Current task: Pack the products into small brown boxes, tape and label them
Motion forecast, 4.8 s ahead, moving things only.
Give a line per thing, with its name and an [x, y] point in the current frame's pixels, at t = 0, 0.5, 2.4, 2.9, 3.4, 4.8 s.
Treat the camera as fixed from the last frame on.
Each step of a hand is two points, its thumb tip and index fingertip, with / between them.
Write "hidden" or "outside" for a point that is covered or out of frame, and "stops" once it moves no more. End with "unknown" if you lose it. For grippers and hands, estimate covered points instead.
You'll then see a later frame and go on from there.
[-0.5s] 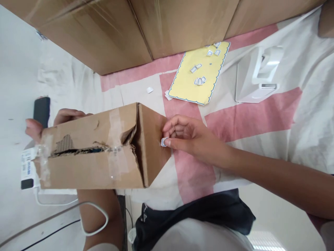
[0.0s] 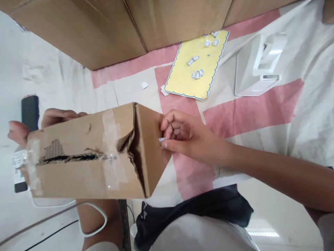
taped brown cardboard box with torn seam: hidden [98, 149] outside outside outside outside
small white label: [162, 141] [164, 143] hidden hidden outside outside

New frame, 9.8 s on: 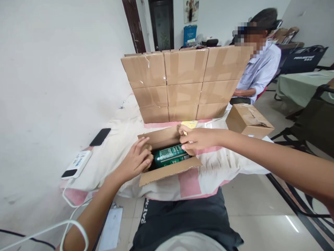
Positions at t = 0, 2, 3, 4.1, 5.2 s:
long brown cardboard box: [168, 155] [161, 143] stops
strip of clear tape: hidden hidden [209, 128] [207, 130] [213, 135]
left hand: [148, 158]/[149, 157] [195, 165]/[205, 157] [217, 133]/[207, 123] [208, 134]/[207, 125] [214, 135]/[207, 125]
right hand: [183, 148]/[189, 150] [217, 118]/[214, 117] [213, 120]/[211, 125] [207, 130]/[207, 135] [217, 133]/[219, 136]

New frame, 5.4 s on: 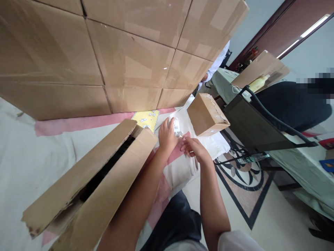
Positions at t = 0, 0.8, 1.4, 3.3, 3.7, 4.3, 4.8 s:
right hand: [183, 136]/[182, 145] [183, 140]/[183, 148] [181, 140]/[181, 145] [181, 144]/[184, 152] unknown

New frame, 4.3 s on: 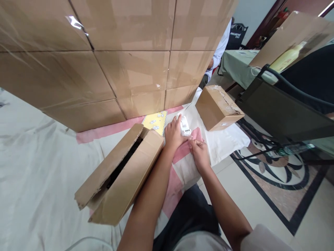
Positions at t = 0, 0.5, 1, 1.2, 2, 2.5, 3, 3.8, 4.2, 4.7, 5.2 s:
right hand: [189, 138]/[195, 150] [187, 138]/[193, 147] [184, 136]/[192, 141] [184, 136]/[192, 141] [183, 136]/[192, 142] [184, 137]/[192, 143] [183, 136]/[191, 143] [185, 137]/[192, 142] [186, 138]/[193, 142] [186, 139]/[185, 141] [198, 139]/[203, 151]

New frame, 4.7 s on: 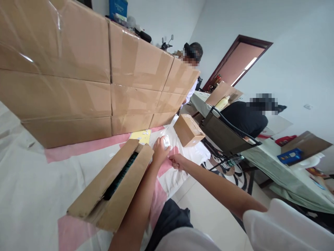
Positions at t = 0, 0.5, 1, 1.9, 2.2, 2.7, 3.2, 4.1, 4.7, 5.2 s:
long brown cardboard box: [114, 185] [114, 185] [114, 185] [135, 194] [146, 206] [142, 213] [143, 216] [140, 208] stops
strip of clear tape: [169, 154] [175, 155] [178, 157] [188, 176] [189, 194] [162, 190] [156, 181] [149, 173] [149, 174] [158, 184]
left hand: [169, 147]/[166, 137] [170, 147]/[163, 135] [172, 148]/[166, 138] [135, 209]/[119, 187] [151, 222]/[135, 202] [154, 221]/[138, 203] [155, 222]/[137, 205] [153, 167]/[146, 164] [153, 174]/[149, 171] [148, 175]/[146, 171]
right hand: [167, 154]/[166, 157] [178, 153]/[182, 163] [184, 154]/[185, 163] [194, 174]/[190, 181] [196, 196]/[191, 198] [163, 188]/[170, 189] [157, 178]/[163, 184] [151, 174]/[150, 180] [148, 176]/[148, 181] [158, 179]/[167, 184]

